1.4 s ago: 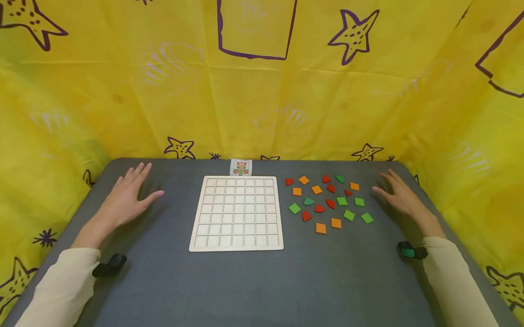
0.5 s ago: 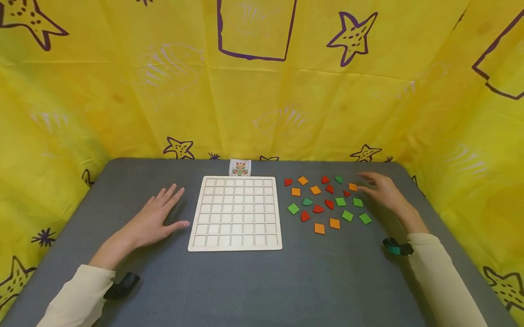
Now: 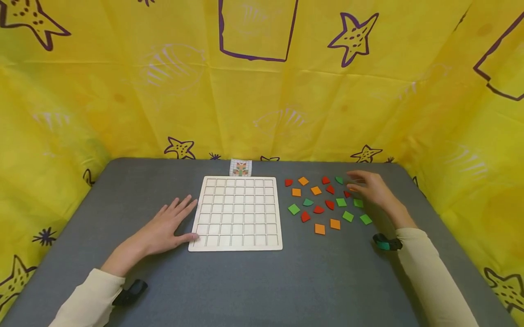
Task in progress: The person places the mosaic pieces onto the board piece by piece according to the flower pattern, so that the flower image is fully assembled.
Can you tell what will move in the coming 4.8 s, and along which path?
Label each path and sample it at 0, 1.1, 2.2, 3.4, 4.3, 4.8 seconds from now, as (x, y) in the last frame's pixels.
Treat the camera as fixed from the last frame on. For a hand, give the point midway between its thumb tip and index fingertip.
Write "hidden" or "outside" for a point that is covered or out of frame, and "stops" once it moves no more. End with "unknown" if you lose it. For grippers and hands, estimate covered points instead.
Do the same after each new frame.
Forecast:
red quarter-circle tile: (326, 180) (326, 180) (324, 181) (301, 180) (264, 182) (252, 187)
right hand: (347, 181) (322, 180) (324, 177) (299, 174) (260, 176) (248, 181)

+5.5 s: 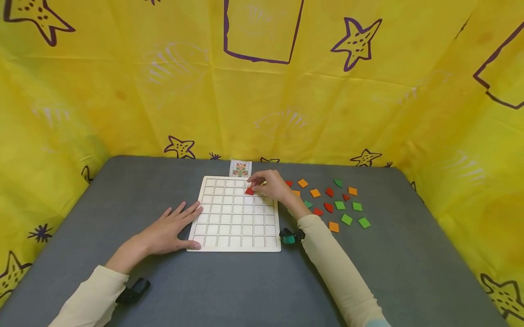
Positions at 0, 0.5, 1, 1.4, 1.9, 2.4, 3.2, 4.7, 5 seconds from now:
right hand: (246, 186) (244, 188) (244, 188) (254, 188) (278, 185) (305, 187) (327, 189) (327, 188) (332, 189)

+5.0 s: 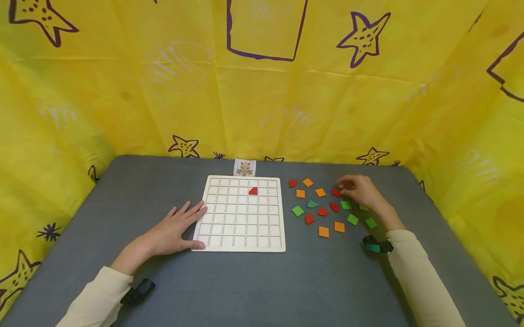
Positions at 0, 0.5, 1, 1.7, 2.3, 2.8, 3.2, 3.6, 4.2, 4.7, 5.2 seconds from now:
red triangle tile: (352, 197) (352, 197) (353, 194) (346, 187) (324, 182) (301, 180) (284, 179) (266, 182) (248, 182) stops
right hand: (338, 189) (348, 193) (349, 195) (341, 187) (318, 183) (295, 181) (278, 182) (261, 184) (241, 185) stops

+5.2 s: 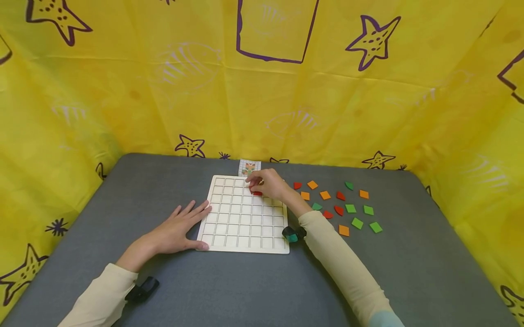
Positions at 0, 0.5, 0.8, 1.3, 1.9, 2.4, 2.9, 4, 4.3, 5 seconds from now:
right hand: (245, 187) (243, 187) (241, 187) (241, 188) (241, 187) (241, 187) (245, 186) (292, 186) (309, 186) (327, 192)

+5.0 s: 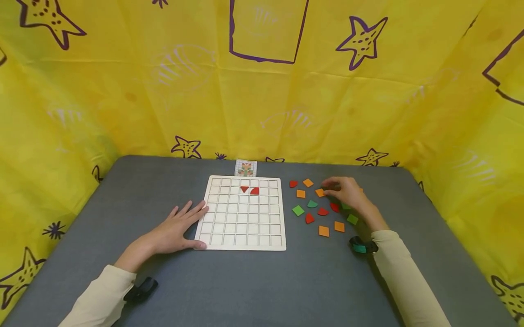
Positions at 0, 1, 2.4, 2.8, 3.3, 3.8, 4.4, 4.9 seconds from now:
red quarter-circle tile: hidden (335, 191) (287, 180) (271, 184) (250, 183) (234, 187) stops
right hand: (322, 189) (330, 189) (280, 181) (264, 181) (243, 185) (227, 186) stops

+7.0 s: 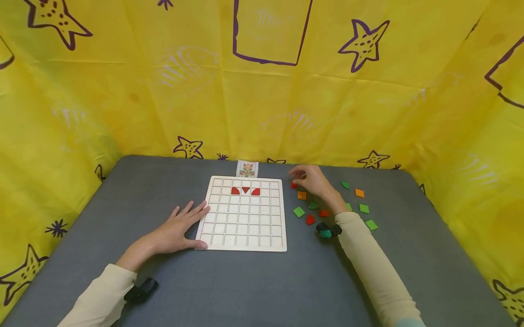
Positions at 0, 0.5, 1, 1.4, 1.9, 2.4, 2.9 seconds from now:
orange square tile: (309, 184) (310, 184) (310, 187) (310, 187) (301, 186) (285, 190) (264, 196)
right hand: (289, 179) (304, 181) (306, 183) (306, 183) (296, 183) (279, 187) (257, 194)

